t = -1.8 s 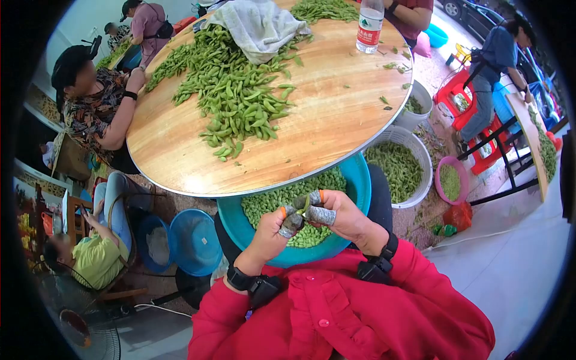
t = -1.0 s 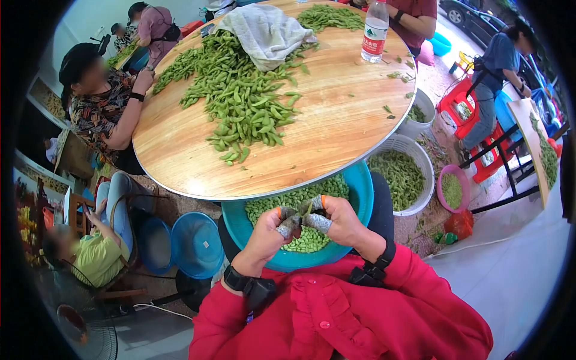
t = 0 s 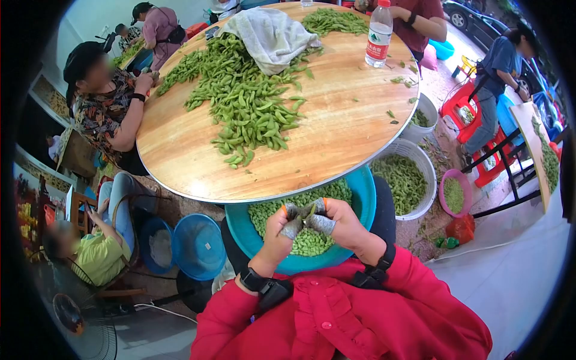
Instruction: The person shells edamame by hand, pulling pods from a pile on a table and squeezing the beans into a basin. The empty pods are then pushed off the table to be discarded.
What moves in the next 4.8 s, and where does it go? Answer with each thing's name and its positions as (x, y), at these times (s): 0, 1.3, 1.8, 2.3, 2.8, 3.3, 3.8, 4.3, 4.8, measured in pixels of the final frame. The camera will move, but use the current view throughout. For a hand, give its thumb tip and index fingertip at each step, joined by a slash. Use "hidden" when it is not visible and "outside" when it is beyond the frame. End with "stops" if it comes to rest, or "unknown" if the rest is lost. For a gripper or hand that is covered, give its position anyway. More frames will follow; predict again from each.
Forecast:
green edamame pod: (309, 214) (310, 213) (378, 169) hidden hidden hidden hidden hidden hidden
left hand: (300, 221)/(306, 211) (308, 224)/(308, 224) (297, 229)/(299, 221) (318, 238)/(323, 234) (314, 227)/(315, 224) (320, 238)/(324, 234) (317, 226)/(316, 224) (318, 237)/(322, 235) (319, 235)/(321, 234)
right hand: (308, 220)/(307, 217) (310, 221)/(312, 215) (381, 179)/(380, 171) (412, 199)/(414, 189) (387, 204)/(387, 193) (379, 210)/(378, 202) (376, 210)/(375, 202) (370, 215)/(369, 209) (374, 213)/(373, 207)

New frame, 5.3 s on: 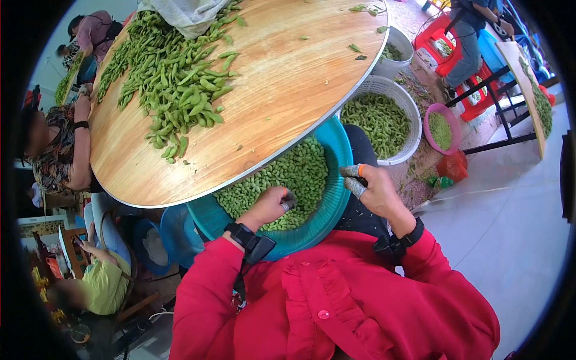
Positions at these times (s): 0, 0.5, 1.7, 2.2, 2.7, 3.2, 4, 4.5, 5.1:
green edamame pod: hidden hidden hidden hidden hidden (176, 145) (150, 195) (243, 194) (259, 188)
left hand: (291, 205)/(292, 201) (297, 205)/(299, 205) (275, 216)/(261, 184) (181, 194)/(178, 183) (169, 170)/(164, 171) (176, 148)/(171, 145) (144, 204)/(140, 200) (238, 202)/(236, 193) (252, 198)/(253, 198)
right hand: (348, 180)/(345, 172) (350, 178)/(348, 170) (281, 219)/(272, 210) (430, 121)/(426, 117) (404, 135)/(400, 129) (357, 137)/(352, 126) (197, 142)/(192, 131) (256, 192)/(245, 185) (266, 194)/(267, 198)

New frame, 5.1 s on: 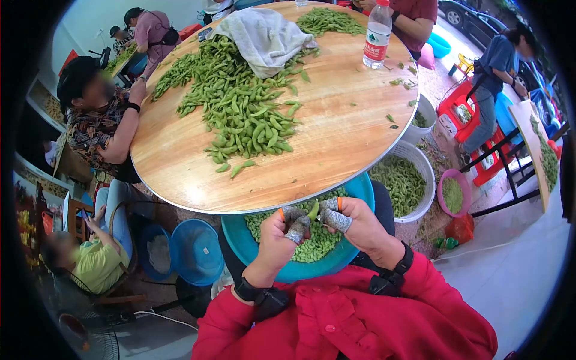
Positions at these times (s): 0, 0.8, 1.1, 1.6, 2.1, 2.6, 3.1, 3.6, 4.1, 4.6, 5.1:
green edamame pod: (313, 211) (315, 212) (316, 215) (321, 220) (326, 219) (396, 182) hidden hidden hidden hidden hidden
green edamame pod: hidden hidden hidden hidden hidden hidden hidden (307, 228) (304, 230) (298, 235) (301, 230)
left hand: (305, 217)/(305, 218) (304, 229)/(305, 215) (313, 223)/(313, 219) (321, 224)/(325, 223) (325, 222)/(327, 224) (324, 230)/(326, 226) (320, 235)/(321, 229) (305, 234)/(304, 225) (282, 228)/(287, 224) (293, 241)/(297, 242) (299, 237)/(300, 238)
right hand: (321, 214)/(318, 219) (322, 215)/(318, 216) (323, 219)/(318, 219) (334, 226)/(336, 221) (340, 227)/(340, 222) (395, 189)/(396, 185) (391, 202)/(390, 195) (316, 243)/(309, 232) (323, 234)/(319, 229) (310, 235)/(303, 227) (308, 232)/(307, 236)

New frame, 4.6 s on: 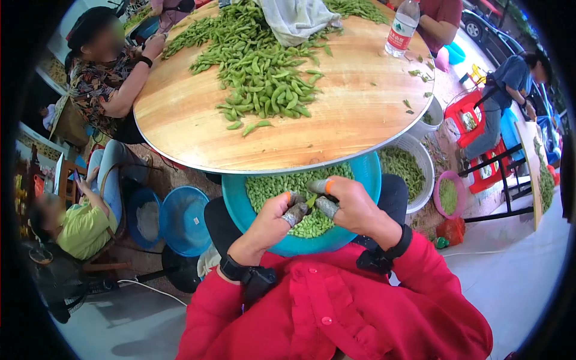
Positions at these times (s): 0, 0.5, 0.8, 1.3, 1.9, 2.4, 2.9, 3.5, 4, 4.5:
green edamame pod: (311, 201) (316, 195) (314, 195) (312, 192) (307, 195) (308, 204) (316, 199) (310, 204) (341, 190) hidden
left hand: (306, 206)/(309, 208) (313, 202)/(313, 203) (312, 203)/(312, 204) (307, 203)/(303, 195) (300, 195)/(300, 193) (302, 201)/(304, 199) (305, 204)/(306, 190) (306, 209)/(307, 204) (298, 213)/(301, 200) (253, 127)/(245, 119)
right hand: (324, 201)/(318, 192) (324, 197)/(321, 202) (321, 196)/(321, 203) (318, 193)/(318, 195) (313, 199)/(315, 197) (316, 209)/(321, 206) (322, 201)/(322, 197) (320, 208)/(319, 205) (351, 187)/(349, 184) (399, 173)/(398, 170)

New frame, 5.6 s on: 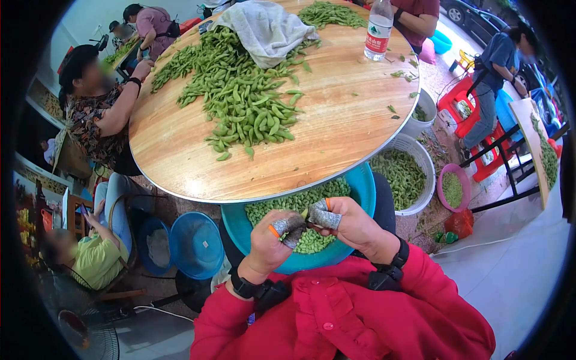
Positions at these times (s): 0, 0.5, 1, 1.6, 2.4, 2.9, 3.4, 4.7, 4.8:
green edamame pod: (249, 151) (249, 151) (249, 151) (249, 151) (249, 151) (249, 151) (251, 150) (306, 201) (307, 200)
left hand: (300, 225)/(299, 220) (303, 229)/(302, 224) (294, 216)/(294, 214) (300, 230)/(300, 230) (293, 217)/(296, 212) (278, 213)/(275, 197) (246, 155)/(244, 148) (302, 206)/(303, 202) (308, 212)/(305, 201)
right hand: (313, 215)/(310, 220) (310, 217)/(310, 222) (307, 219)/(305, 219) (309, 221)/(304, 220) (305, 220)/(302, 218) (417, 179)/(416, 180) (374, 183)/(370, 179) (312, 201)/(308, 202) (313, 202)/(306, 201)

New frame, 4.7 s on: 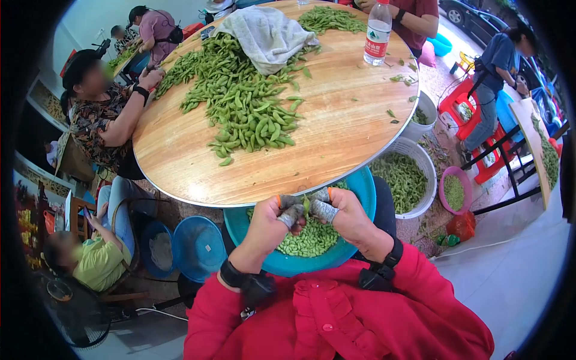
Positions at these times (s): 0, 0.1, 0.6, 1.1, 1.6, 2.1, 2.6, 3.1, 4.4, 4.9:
green edamame pod: (306, 205) (307, 204) (306, 211) (309, 222) hidden hidden hidden hidden hidden hidden
short green edamame pod: (226, 162) (226, 162) (226, 162) (226, 162) (227, 159) (292, 198) (303, 204) (303, 205) hidden hidden
left hand: (302, 210)/(303, 206) (308, 216)/(305, 205) (302, 216)/(304, 217) (308, 232)/(309, 222) (229, 157)/(221, 155) (280, 198)/(281, 192) (295, 211)/(295, 205) (299, 221)/(296, 208) (231, 153)/(228, 142) (211, 145)/(214, 145)
right hand: (312, 205)/(308, 206) (313, 206)/(306, 205) (314, 216)/(312, 213) (321, 223)/(319, 219) (394, 185)/(393, 176) (306, 204)/(300, 200) (310, 210)/(308, 214) (309, 209)/(308, 210) (402, 186)/(402, 183) (347, 193)/(343, 184)

